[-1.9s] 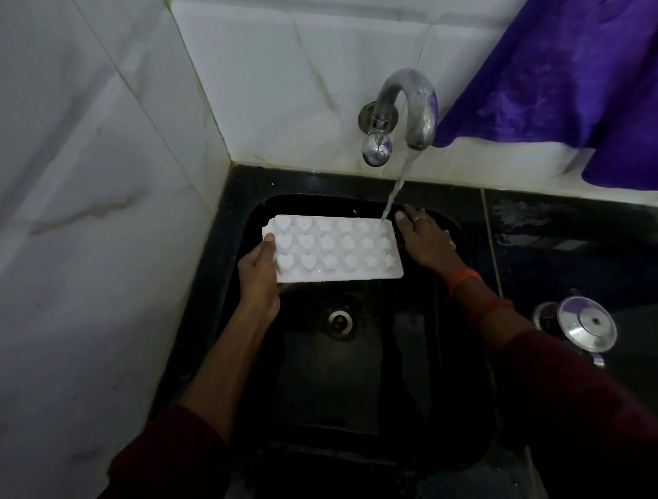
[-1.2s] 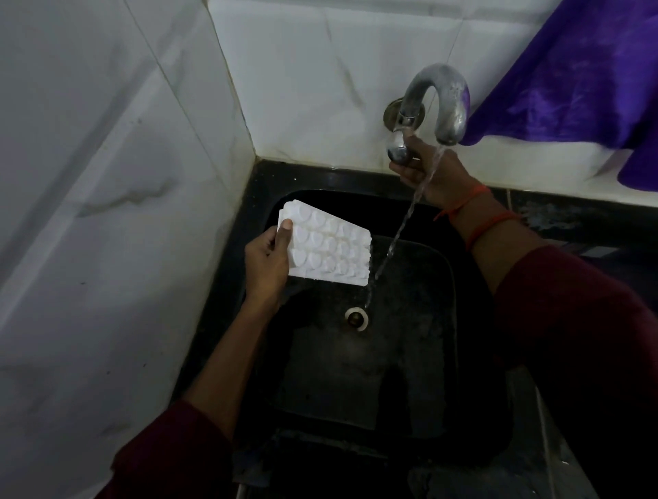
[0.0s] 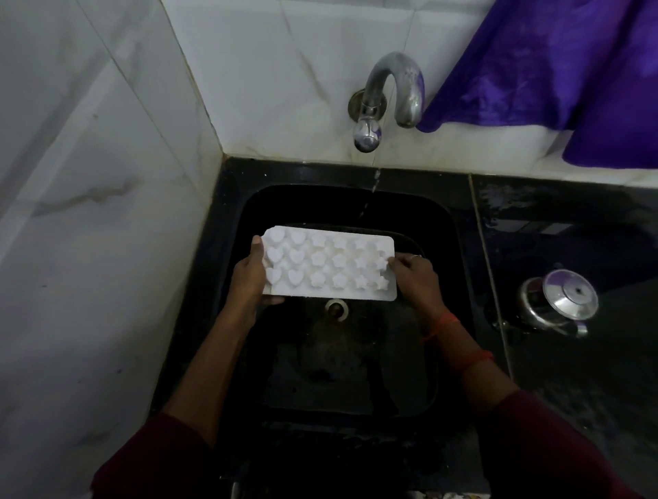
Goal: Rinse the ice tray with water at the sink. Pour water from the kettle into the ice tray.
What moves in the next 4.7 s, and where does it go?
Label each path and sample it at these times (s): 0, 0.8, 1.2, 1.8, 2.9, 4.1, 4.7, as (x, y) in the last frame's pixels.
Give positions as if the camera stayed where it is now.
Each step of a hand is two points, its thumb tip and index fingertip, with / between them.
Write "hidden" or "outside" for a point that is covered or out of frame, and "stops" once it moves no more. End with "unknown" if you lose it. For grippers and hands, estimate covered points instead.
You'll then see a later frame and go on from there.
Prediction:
white plastic ice tray: (329, 263) (349, 245) (371, 230) (424, 262) (641, 385) (599, 372) (600, 372)
left hand: (259, 235)/(280, 252) (277, 227)/(288, 215) (287, 205)/(301, 194) (341, 231)/(356, 212) (547, 359)/(549, 352) (525, 354)/(517, 349) (525, 356)/(516, 351)
right hand: (390, 259)/(385, 258) (423, 262)/(431, 242) (446, 257)/(451, 237) (501, 289)/(508, 269) outside (588, 320)/(565, 337) (602, 312)/(585, 345)

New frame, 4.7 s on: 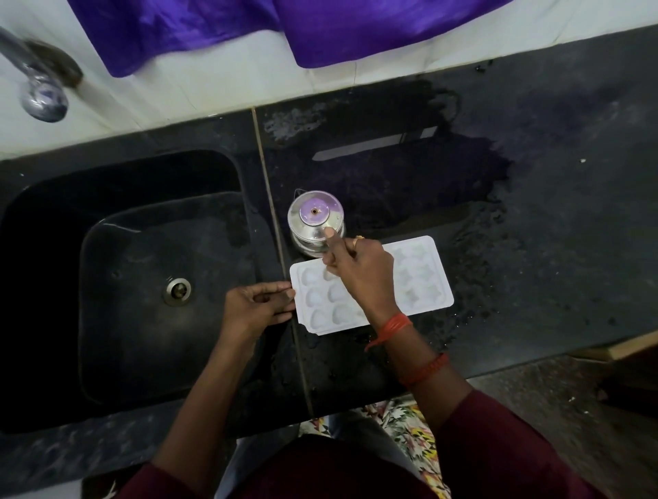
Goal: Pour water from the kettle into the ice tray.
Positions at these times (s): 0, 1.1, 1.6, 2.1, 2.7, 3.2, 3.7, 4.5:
small steel kettle with lid: (317, 222) (469, 241) (478, 268) (480, 269) (478, 268) (482, 267) (481, 287) (485, 291)
right hand: (329, 228)/(327, 266) (508, 242)/(506, 281) (516, 260)/(519, 297) (515, 261)/(520, 296) (513, 257)/(514, 289) (522, 267)/(523, 300) (519, 282)/(524, 318) (522, 287)/(526, 319)

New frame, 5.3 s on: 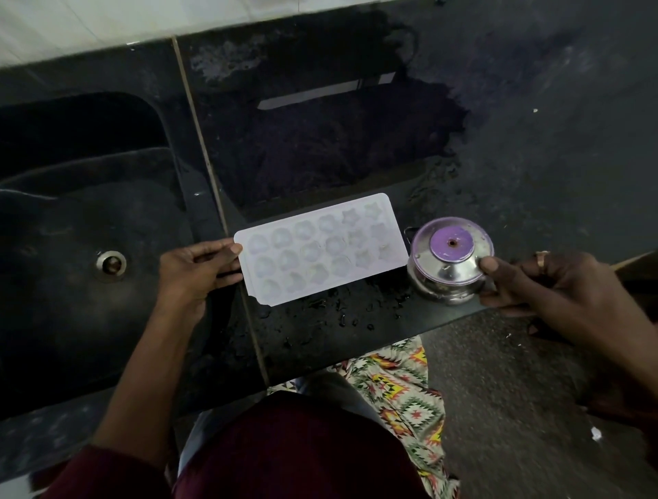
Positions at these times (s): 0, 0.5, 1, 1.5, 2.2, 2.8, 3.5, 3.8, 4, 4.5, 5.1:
small steel kettle with lid: (449, 260) (450, 271) (451, 274) (448, 267) (427, 277) (426, 275) (426, 245) (418, 244) (417, 246) (419, 245) (407, 220)
right hand: (498, 259)/(486, 286) (490, 263)/(487, 296) (487, 268)/(490, 300) (498, 265)/(486, 291) (462, 276)/(473, 309) (461, 272)/(470, 303) (466, 243)/(472, 279) (447, 239)/(464, 277) (445, 238)/(465, 274) (445, 237)/(466, 274) (431, 204)/(450, 242)

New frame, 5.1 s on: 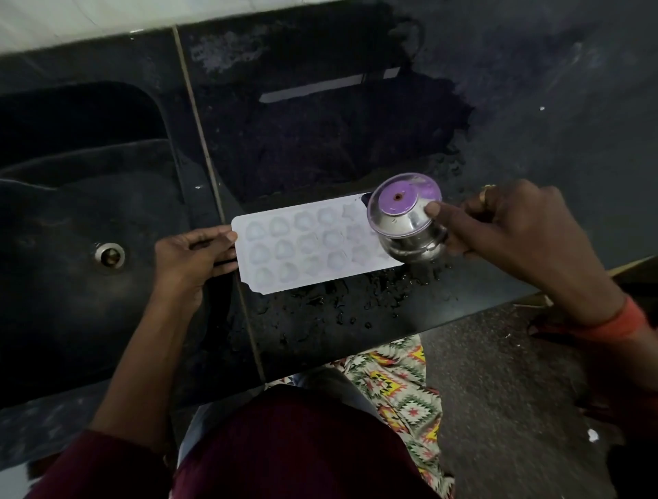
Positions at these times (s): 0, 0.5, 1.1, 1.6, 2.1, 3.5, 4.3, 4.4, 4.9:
small steel kettle with lid: (407, 217) (406, 216) (391, 210) (388, 212) (387, 215) (394, 235) (397, 239) (397, 239) (395, 247)
right hand: (432, 202)/(451, 241) (430, 200)/(447, 233) (416, 195)/(435, 230) (409, 197)/(431, 233) (410, 200)/(433, 235) (414, 226)/(439, 254) (416, 229)/(433, 251) (417, 229)/(434, 252) (423, 241)/(443, 273)

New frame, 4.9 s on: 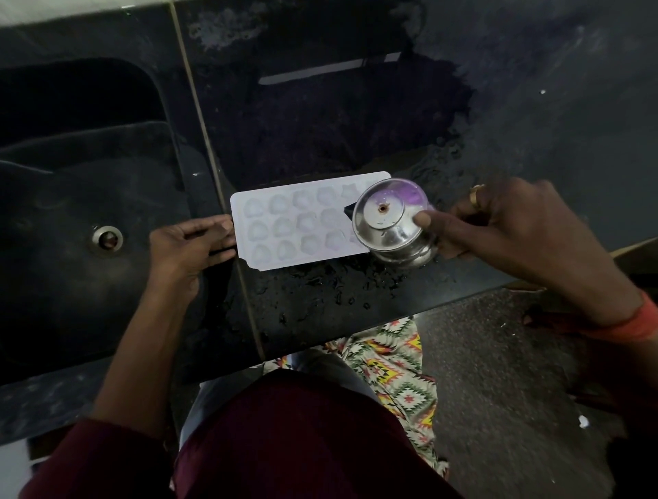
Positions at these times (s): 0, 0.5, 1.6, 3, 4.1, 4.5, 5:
small steel kettle with lid: (395, 221) (398, 242) (381, 236) (368, 227) (363, 215) (362, 207) (355, 189)
left hand: (228, 222)/(230, 221) (229, 225)/(231, 223) (225, 224)/(228, 224) (218, 220)/(222, 223) (217, 219)/(221, 222) (217, 215)/(222, 219) (218, 213)/(223, 217)
right hand: (423, 214)/(442, 247) (415, 238)/(442, 261) (410, 231)/(429, 257) (391, 220)/(409, 243) (376, 206)/(402, 223) (383, 194)/(400, 217) (368, 172)/(387, 188)

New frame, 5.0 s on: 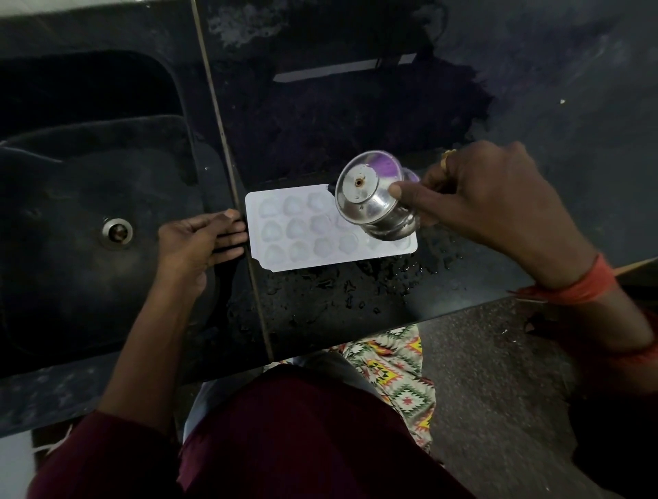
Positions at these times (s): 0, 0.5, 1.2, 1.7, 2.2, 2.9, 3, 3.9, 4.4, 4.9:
small steel kettle with lid: (376, 196) (379, 193) (377, 190) (351, 182) (346, 186) (346, 187) (346, 187) (347, 208) stops
left hand: (232, 212)/(237, 216) (231, 211)/(237, 215) (234, 214)/(240, 217) (239, 218)/(245, 220) (238, 220)/(245, 221) (235, 220)/(242, 221) (235, 219)/(241, 220) (236, 223)/(243, 223) stops
right hand: (392, 180)/(408, 195) (392, 176)/(410, 182) (391, 175)/(411, 188) (362, 168)/(386, 175) (350, 175)/(379, 175) (350, 174)/(378, 170) (353, 172)/(378, 175) (352, 198)/(379, 200) stops

